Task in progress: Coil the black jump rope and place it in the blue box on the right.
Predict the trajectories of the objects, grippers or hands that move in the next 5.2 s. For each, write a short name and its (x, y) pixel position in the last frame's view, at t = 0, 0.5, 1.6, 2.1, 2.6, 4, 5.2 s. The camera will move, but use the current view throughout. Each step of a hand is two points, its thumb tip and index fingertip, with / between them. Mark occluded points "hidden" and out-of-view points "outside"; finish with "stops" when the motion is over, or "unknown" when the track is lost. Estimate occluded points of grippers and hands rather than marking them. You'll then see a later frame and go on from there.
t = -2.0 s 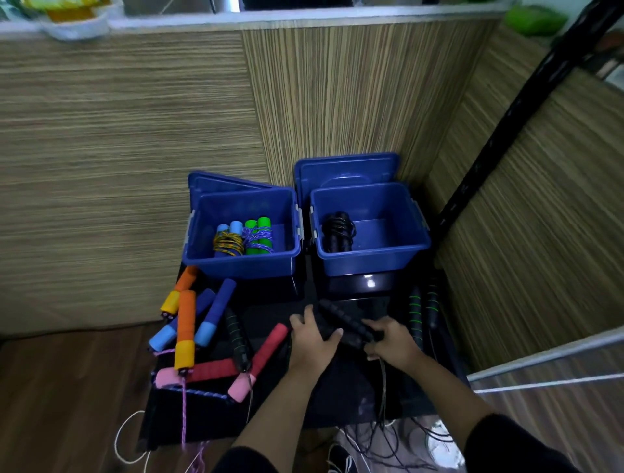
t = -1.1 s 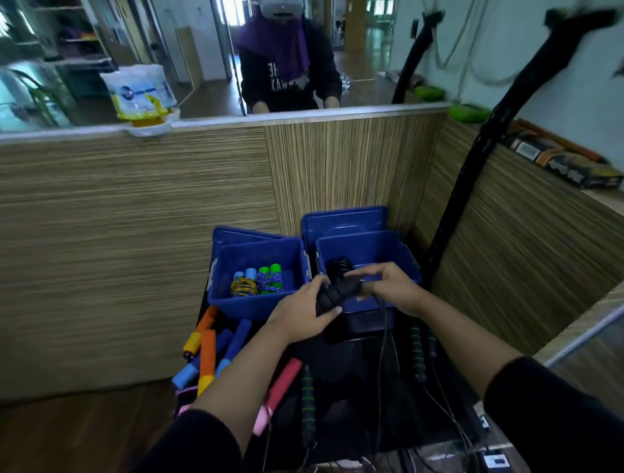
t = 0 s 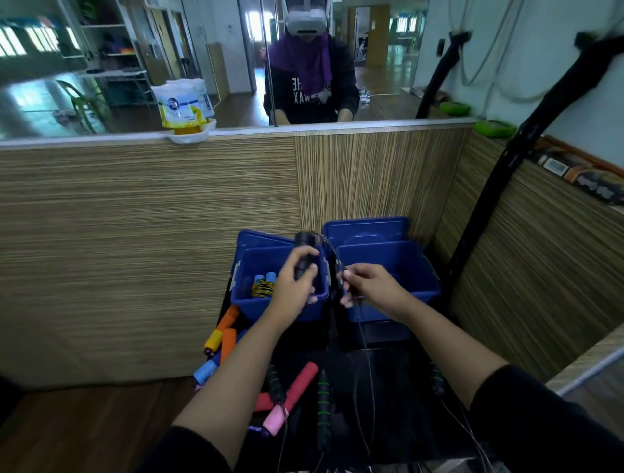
black jump rope: (305, 256) (271, 270) (312, 303) (323, 304) (252, 239) (302, 318) (278, 285)
left hand: (314, 266)/(320, 256) (270, 254)/(269, 243) (301, 297)/(305, 267) (322, 323)/(318, 276) (261, 242)/(248, 232) (300, 318)/(297, 296) (285, 290)/(272, 269)
right hand: (345, 273)/(339, 282) (313, 317)/(329, 333) (341, 258)/(343, 266) (332, 270)/(336, 275) (281, 357)/(285, 370) (319, 298)/(322, 311) (308, 336)/(314, 343)

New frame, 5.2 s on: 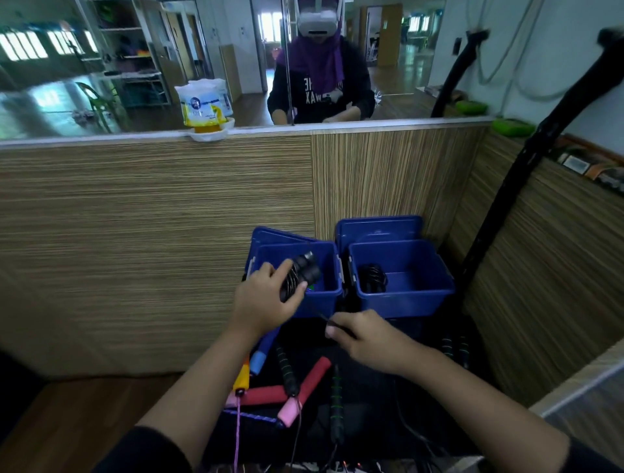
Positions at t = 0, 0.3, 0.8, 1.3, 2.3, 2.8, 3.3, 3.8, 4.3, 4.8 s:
black jump rope: (296, 278) (327, 333) (331, 305) (297, 314) (295, 301) (315, 348) (335, 352) (333, 348) (330, 348) (333, 343)
left hand: (303, 283)/(290, 263) (330, 338)/(332, 306) (335, 314)/(331, 280) (306, 320)/(296, 296) (306, 309)/(294, 290) (328, 356)/(316, 320) (348, 372)/(340, 319) (351, 356)/(331, 326) (348, 357)/(326, 328) (347, 352)/(326, 321)
right hand: (326, 327)/(332, 335) (345, 305)/(342, 308) (350, 291)/(343, 301) (326, 334)/(325, 336) (341, 349)/(316, 319) (321, 321)/(321, 324) (321, 312)/(328, 320) (326, 315)/(339, 320) (341, 332)/(342, 334) (359, 322)/(354, 319)

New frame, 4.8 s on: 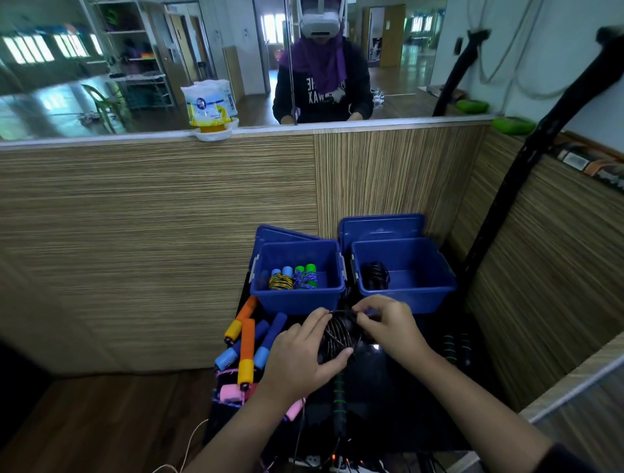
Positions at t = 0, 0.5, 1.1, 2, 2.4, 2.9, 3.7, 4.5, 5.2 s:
black jump rope: (335, 336) (330, 331) (327, 321) (325, 300) (326, 306) (330, 310) (396, 270) (398, 280) (397, 278)
left hand: (349, 344)/(329, 315) (339, 339)/(313, 316) (337, 331)/(316, 304) (327, 295)/(310, 299) (320, 286)/(309, 282) (321, 304)/(314, 290) (389, 273)/(377, 256) (381, 273)/(367, 264) (380, 274)/(368, 268)
right hand: (361, 316)/(356, 313) (344, 328)/(349, 329) (359, 302)/(354, 309) (334, 304)/(332, 290) (323, 351)/(335, 283) (331, 331)/(346, 287) (398, 285)/(406, 255) (403, 288)/(401, 286) (392, 283)/(404, 264)

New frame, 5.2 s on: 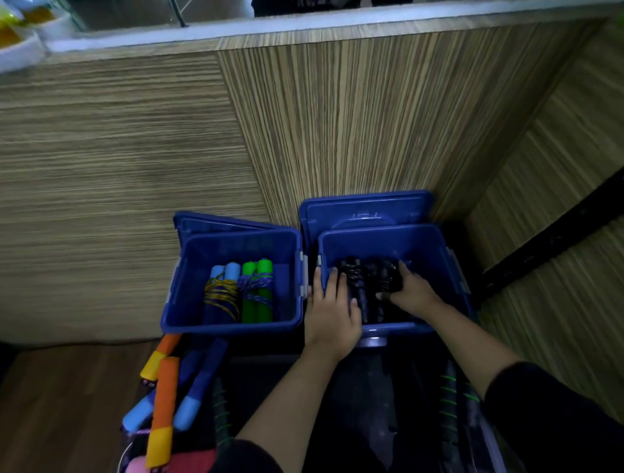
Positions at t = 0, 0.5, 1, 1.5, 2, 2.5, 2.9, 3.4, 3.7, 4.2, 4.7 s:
black jump rope with green-striped handles: (456, 407) (456, 407) (456, 407) (457, 388) (410, 395) (401, 415) (426, 458) (420, 463) (412, 411) (293, 333) (155, 336)
left hand: (355, 298)/(342, 277) (360, 352)/(354, 315) (404, 424)/(398, 377) (467, 435)/(457, 389) (416, 432)/(400, 394) (396, 440)/(383, 395) outside/(420, 421) outside outside/(454, 469) (300, 326)/(303, 306) (182, 319)/(169, 306)
right hand: (376, 297)/(396, 262) (443, 345)/(451, 317) (474, 447)/(483, 415) (478, 420)/(475, 389) (445, 452)/(446, 412) outside/(425, 420) outside/(443, 451) (476, 469)/(470, 463) (467, 397)/(459, 390) (320, 398)/(321, 429) outside

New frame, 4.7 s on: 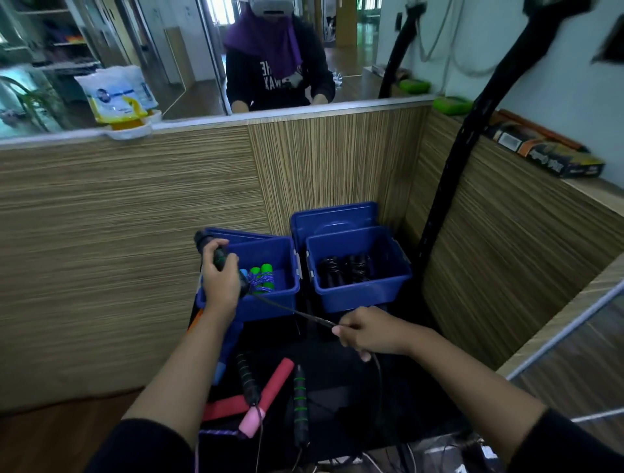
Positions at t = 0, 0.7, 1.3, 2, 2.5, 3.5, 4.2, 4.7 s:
black jump rope with green-striped handles: (221, 263) (339, 320) (256, 286) (327, 312) (258, 273) (238, 246) (318, 322) (258, 299)
left hand: (234, 258)/(230, 244) (335, 337)/(330, 278) (261, 287)/(250, 267) (320, 318)/(324, 282) (252, 272)/(248, 265) (237, 250)/(227, 241) (318, 336)/(313, 300) (263, 301)/(255, 294)
right hand: (333, 329)/(347, 347) (326, 268)/(328, 280) (276, 331)/(289, 342) (318, 290)/(314, 293) (274, 341)/(278, 347) (287, 335)/(290, 348) (316, 305)/(314, 307) (287, 348)/(293, 351)

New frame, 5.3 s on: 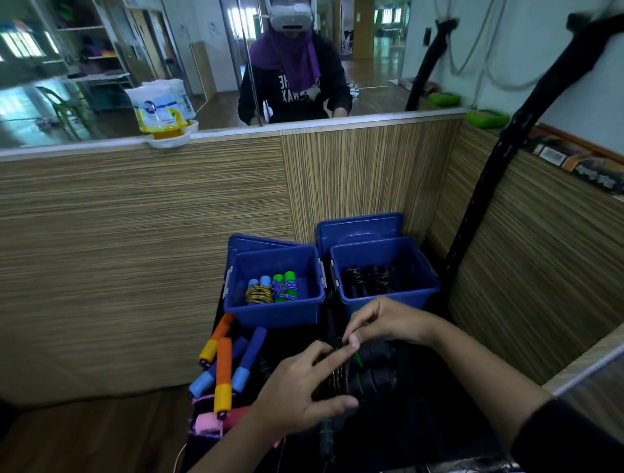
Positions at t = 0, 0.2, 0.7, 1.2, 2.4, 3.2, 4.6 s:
black jump rope with green-striped handles: (357, 370) (327, 328) (296, 305) (312, 332) (330, 369) (317, 340) (317, 319)
left hand: (355, 391)/(357, 338) (328, 338)/(322, 303) (301, 305)/(283, 293) (320, 341)/(307, 321) (340, 370)/(332, 347) (327, 339)/(312, 325) (320, 310)/(310, 310)
right hand: (348, 340)/(341, 340) (339, 331)/(337, 337) (331, 379)/(321, 349) (346, 361)/(331, 352) (343, 315)/(348, 316) (342, 312)/(330, 311) (344, 314)/(332, 319)

